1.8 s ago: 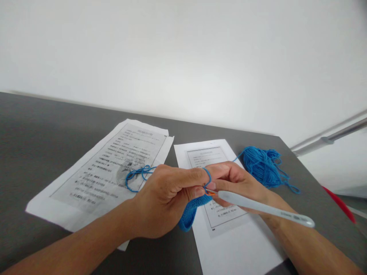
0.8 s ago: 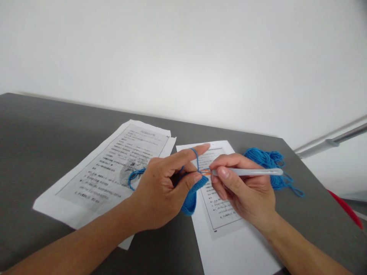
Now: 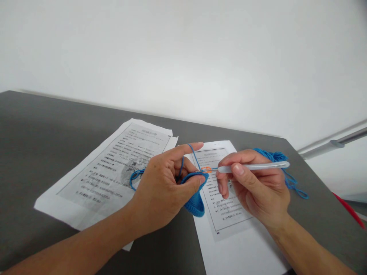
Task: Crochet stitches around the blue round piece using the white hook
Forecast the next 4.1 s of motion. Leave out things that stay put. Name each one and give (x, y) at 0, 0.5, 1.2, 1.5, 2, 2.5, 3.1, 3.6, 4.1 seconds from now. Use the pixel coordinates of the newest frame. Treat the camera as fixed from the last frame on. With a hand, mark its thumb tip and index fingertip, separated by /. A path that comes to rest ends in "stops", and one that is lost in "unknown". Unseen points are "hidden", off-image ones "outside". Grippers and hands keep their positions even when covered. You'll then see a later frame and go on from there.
white crochet hook: (248, 167) (257, 172) (262, 197) (256, 207) (256, 202) (244, 177) (250, 169) (264, 177) (269, 201)
blue round crochet piece: (194, 196) (195, 196) (192, 188) (193, 186) (194, 185) (194, 189) (194, 200) (193, 199) (192, 194)
left hand: (205, 177)/(204, 148) (205, 177)/(205, 149) (198, 169)/(202, 146) (198, 166)/(200, 148) (201, 165)/(199, 147) (208, 170)/(200, 149) (216, 182)/(201, 152) (211, 180)/(201, 154) (207, 172)/(198, 149)
right hand: (232, 165)/(228, 166) (237, 173)/(232, 167) (222, 187)/(218, 179) (217, 190)/(208, 183) (218, 185)/(215, 181) (222, 175)/(219, 162) (239, 169)/(226, 166) (239, 178)/(228, 175) (225, 190)/(215, 181)

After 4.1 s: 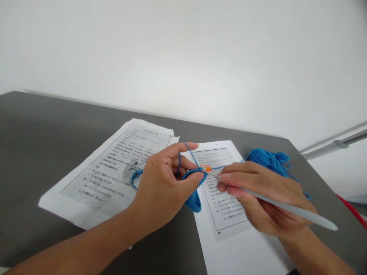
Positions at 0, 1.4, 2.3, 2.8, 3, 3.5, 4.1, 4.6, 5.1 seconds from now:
white crochet hook: (270, 200) (242, 178) (261, 172) (271, 198) (253, 210) (233, 217) (253, 181) (245, 195) (244, 195)
blue round crochet piece: (193, 193) (196, 192) (196, 199) (194, 190) (190, 182) (193, 184) (199, 196) (201, 193) (199, 191)
left hand: (208, 171)/(199, 149) (210, 172)/(204, 156) (210, 180)/(204, 153) (200, 173)/(202, 150) (192, 169)/(200, 149) (193, 166)/(196, 147) (205, 172)/(204, 153) (210, 171)/(204, 151) (211, 171)/(199, 145)
right hand: (226, 190)/(216, 180) (222, 176)/(219, 164) (243, 171)/(230, 170) (229, 187)/(219, 183) (216, 187)/(214, 188) (213, 196)/(203, 190) (232, 171)/(229, 172) (217, 181)/(217, 172) (217, 181)/(216, 172)

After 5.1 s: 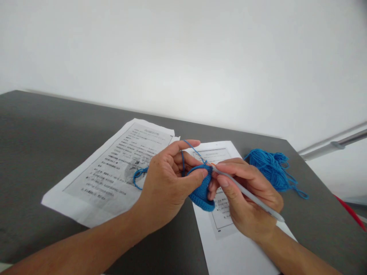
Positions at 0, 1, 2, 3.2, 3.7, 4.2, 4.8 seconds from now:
white crochet hook: (244, 191) (259, 182) (262, 184) (231, 200) (226, 210) (244, 169) (247, 185)
blue round crochet piece: (201, 189) (202, 198) (200, 196) (194, 181) (195, 178) (201, 179) (203, 189)
left hand: (212, 169)/(200, 144) (213, 179)/(203, 152) (207, 176)/(202, 152) (197, 163)/(194, 146) (199, 163)/(195, 148) (206, 164)/(197, 144) (214, 172)/(206, 151)
right hand: (218, 179)/(218, 169) (231, 184)/(225, 176) (231, 185)/(226, 179) (209, 182)/(201, 180) (209, 185)/(194, 183) (226, 159)/(224, 162) (218, 178)/(218, 168)

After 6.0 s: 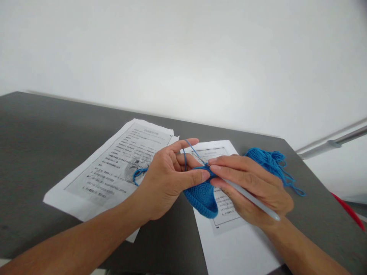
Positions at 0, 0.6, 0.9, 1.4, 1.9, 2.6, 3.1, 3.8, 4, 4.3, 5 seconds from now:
white crochet hook: (242, 191) (252, 173) (253, 171) (264, 174) (270, 183) (248, 179) (226, 195) (243, 182) (243, 192) (232, 206) (231, 216)
blue round crochet piece: (201, 194) (202, 207) (202, 208) (201, 208) (199, 206) (193, 184) (194, 181) (197, 183) (197, 184) (191, 183) (189, 182)
left hand: (221, 180)/(198, 142) (221, 196)/(208, 153) (225, 190)/(210, 153) (221, 199)/(209, 154) (218, 198)/(208, 154) (203, 167)/(195, 142) (198, 166)/(195, 141) (213, 166)/(195, 139) (214, 162)/(197, 138) (210, 158)/(196, 137) (211, 160)/(196, 134)
right hand: (211, 182)/(210, 169) (236, 184)/(226, 176) (244, 179)/(233, 172) (240, 182)/(235, 181) (239, 192)/(233, 191) (215, 169)/(213, 171) (204, 178)/(196, 172) (217, 177)/(211, 166) (216, 178)/(208, 169) (211, 182)/(203, 174) (218, 193)/(203, 177)

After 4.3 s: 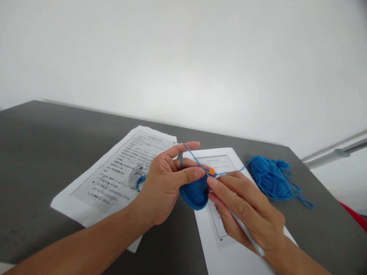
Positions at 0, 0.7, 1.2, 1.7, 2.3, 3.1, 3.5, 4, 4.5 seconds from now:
white crochet hook: (236, 218) (236, 228) (244, 213) (244, 213) (265, 203) (226, 205) (232, 210) (240, 199) (251, 197)
blue round crochet piece: (195, 192) (193, 191) (195, 191) (190, 184) (186, 184) (194, 184) (186, 191) (188, 191) (188, 193)
left hand: (214, 168)/(200, 146) (215, 170)/(199, 143) (210, 176)/(197, 139) (206, 164)/(193, 140) (202, 173)/(205, 151) (205, 165)/(199, 144) (207, 172)/(202, 140) (210, 172)/(200, 143) (211, 181)/(207, 148)
right hand: (214, 192)/(207, 184) (222, 203)/(207, 187) (218, 192)/(208, 179) (221, 192)/(208, 181) (230, 192)/(221, 189) (211, 191)/(204, 167) (212, 201)/(203, 180) (212, 195)/(215, 172) (220, 188)/(217, 177)

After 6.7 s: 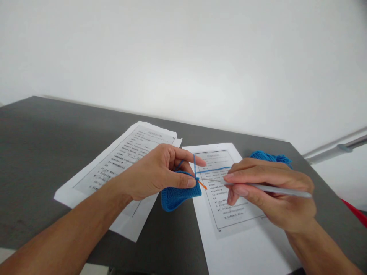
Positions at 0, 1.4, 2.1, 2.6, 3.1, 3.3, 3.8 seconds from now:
white crochet hook: (259, 187) (243, 175) (233, 167) (247, 173) (258, 178) (257, 179) (254, 186)
blue round crochet piece: (178, 194) (178, 195) (193, 182) (194, 188) (194, 186) (192, 185) (190, 178)
left hand: (203, 184)/(208, 167) (203, 185)/(210, 168) (210, 170)/(206, 158) (212, 173)/(203, 146) (211, 173)/(203, 148) (208, 170)/(201, 147) (204, 163)/(200, 144)
right hand: (230, 187)/(222, 178) (239, 166)/(230, 171) (229, 162)/(222, 158) (232, 175)/(224, 163) (234, 175)/(228, 167) (230, 177)/(224, 168) (226, 176)/(217, 167)

